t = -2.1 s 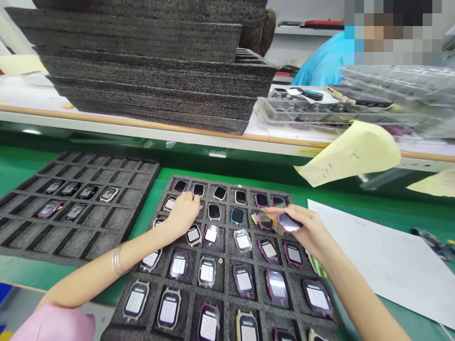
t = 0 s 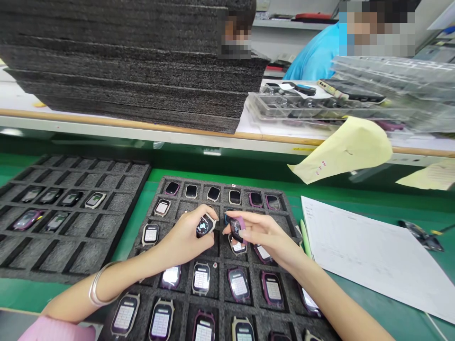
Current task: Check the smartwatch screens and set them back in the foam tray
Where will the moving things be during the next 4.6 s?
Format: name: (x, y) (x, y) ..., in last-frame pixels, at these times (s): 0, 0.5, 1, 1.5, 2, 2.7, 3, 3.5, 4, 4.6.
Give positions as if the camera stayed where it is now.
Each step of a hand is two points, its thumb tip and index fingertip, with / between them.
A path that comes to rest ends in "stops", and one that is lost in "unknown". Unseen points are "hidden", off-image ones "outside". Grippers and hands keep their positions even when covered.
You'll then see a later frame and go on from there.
purple smartwatch: (237, 227) (240, 230) (242, 232) (241, 232) (246, 235) (243, 226) (247, 225) (241, 234) (251, 238) (235, 240)
left hand: (209, 232)/(216, 221) (209, 231)/(217, 216) (208, 234)/(219, 217) (207, 234)/(217, 220) (207, 233)/(215, 217) (216, 231)/(218, 213) (211, 224)/(219, 211) (208, 227)/(218, 209) (216, 238)/(211, 227) (210, 237)/(210, 227)
right hand: (238, 232)/(226, 212) (241, 234)/(228, 213) (243, 235)/(229, 214) (243, 237)/(229, 217) (247, 240)/(232, 220) (244, 243)/(230, 210) (239, 242)/(234, 206) (237, 247)/(229, 217) (243, 254)/(239, 223) (238, 249)/(222, 214)

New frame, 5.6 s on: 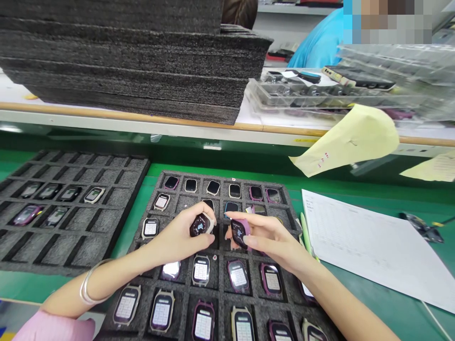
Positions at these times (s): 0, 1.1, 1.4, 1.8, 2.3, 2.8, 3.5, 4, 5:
purple smartwatch: (240, 232) (242, 231) (242, 233) (242, 231) (241, 229) (243, 225) (246, 226) (244, 221) (252, 229)
left hand: (210, 235)/(213, 226) (209, 233)/(212, 224) (206, 235)/(212, 227) (207, 235)/(211, 227) (213, 234)/(213, 223) (210, 221)/(221, 205) (208, 223)/(219, 206) (209, 222)/(219, 206) (215, 220)/(217, 208)
right hand: (243, 239)/(226, 212) (244, 238)/(228, 212) (244, 239)/(227, 214) (243, 236)/(228, 213) (243, 234)/(226, 210) (236, 242)/(227, 203) (235, 241)/(230, 207) (242, 225)/(232, 203) (255, 217)/(240, 216)

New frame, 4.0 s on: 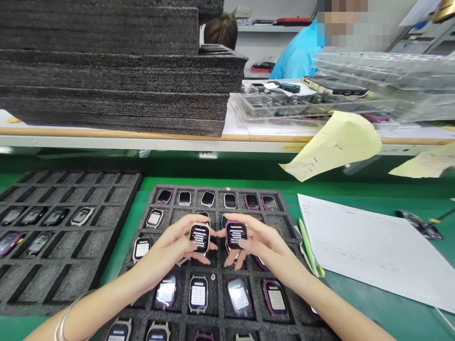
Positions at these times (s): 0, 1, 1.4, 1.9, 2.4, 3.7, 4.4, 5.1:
purple smartwatch: (236, 235) (244, 245) (266, 225) (275, 221) (280, 227) hidden hidden hidden
silver smartwatch: (199, 238) (196, 240) (197, 241) (189, 237) (177, 212) hidden hidden (176, 219)
silver smartwatch: (201, 219) (201, 219) (201, 219) (201, 219) (201, 219) (200, 212) (200, 224) (200, 233)
purple smartwatch: hidden hidden (254, 224) (254, 224) (254, 224) (248, 215) (236, 224) (235, 234)
left hand: (200, 240)/(211, 220) (206, 237)/(208, 223) (205, 242)/(209, 225) (200, 244)/(200, 221) (182, 221)/(185, 204) (210, 203)/(212, 200) (211, 230)/(212, 213) (209, 241)/(213, 225)
right hand: (235, 240)/(224, 216) (247, 230)/(233, 229) (259, 232)/(254, 208) (269, 226)/(264, 208) (265, 225)/(260, 212) (237, 208)/(239, 199) (234, 234)/(226, 210) (240, 241)/(224, 216)

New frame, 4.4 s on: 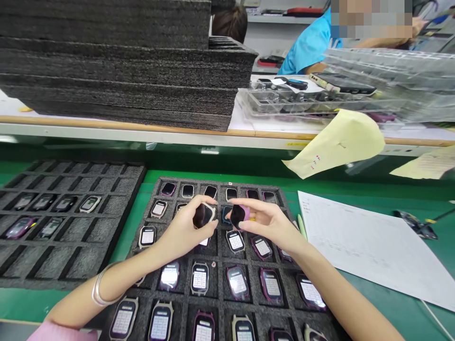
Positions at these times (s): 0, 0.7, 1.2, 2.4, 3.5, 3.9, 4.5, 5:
silver smartwatch: (205, 215) (205, 223) (205, 223) (203, 223) (205, 218) (207, 222) (207, 226) (207, 226)
purple smartwatch: (240, 216) (238, 225) (238, 227) (239, 229) (237, 227) (239, 225) (238, 225) (243, 223)
left hand: (215, 221)/(216, 205) (213, 231)/(217, 216) (212, 232)/(215, 219) (209, 230)/(213, 219) (217, 225)/(214, 209) (207, 220)/(214, 208) (206, 225)/(216, 213) (213, 227)/(216, 214)
right hand: (237, 224)/(230, 203) (244, 231)/(229, 208) (241, 235)/(228, 212) (240, 238)/(226, 214) (243, 229)/(225, 204) (238, 232)/(226, 210) (234, 225)/(223, 209) (243, 236)/(232, 210)

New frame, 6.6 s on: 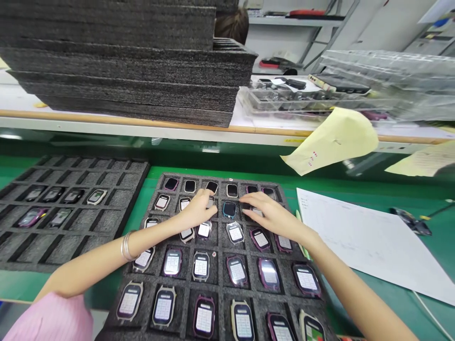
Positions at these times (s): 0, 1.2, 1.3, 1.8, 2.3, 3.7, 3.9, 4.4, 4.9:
purple smartwatch: (171, 184) (179, 182) (184, 186) (196, 198) (198, 202) (199, 203) (200, 207) (197, 204) (194, 201)
blue smartwatch: (229, 208) (240, 196) (240, 193) (237, 192) (234, 203) (242, 208) stops
left hand: (215, 207)/(217, 197) (186, 169)/(188, 170) (193, 174)/(197, 173) (205, 204)/(208, 188) (206, 207)/(210, 190) (209, 207)/(213, 194) (207, 210)/(215, 200) (204, 208)/(211, 198) (208, 209)/(210, 192)
right hand: (244, 210)/(236, 204) (235, 192)/(233, 189) (237, 189)/(232, 184) (243, 193)/(231, 178) (244, 206)/(229, 188) (245, 219)/(231, 196) (244, 219)/(230, 198) (241, 217)/(229, 196) (242, 211)/(227, 192)

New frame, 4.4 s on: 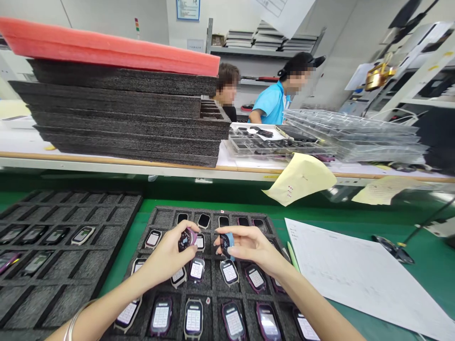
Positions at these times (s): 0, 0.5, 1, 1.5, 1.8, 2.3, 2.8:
left hand: (193, 244)/(200, 233) (197, 245)/(199, 226) (191, 238)/(198, 226) (194, 245)/(200, 231) (194, 246)/(200, 231) (196, 238)/(198, 230) (193, 235)/(194, 226)
right hand: (228, 252)/(216, 231) (228, 245)/(215, 226) (223, 238)/(214, 221) (220, 240)/(212, 224) (223, 239)/(213, 226) (221, 239)/(211, 229) (220, 253)/(211, 232)

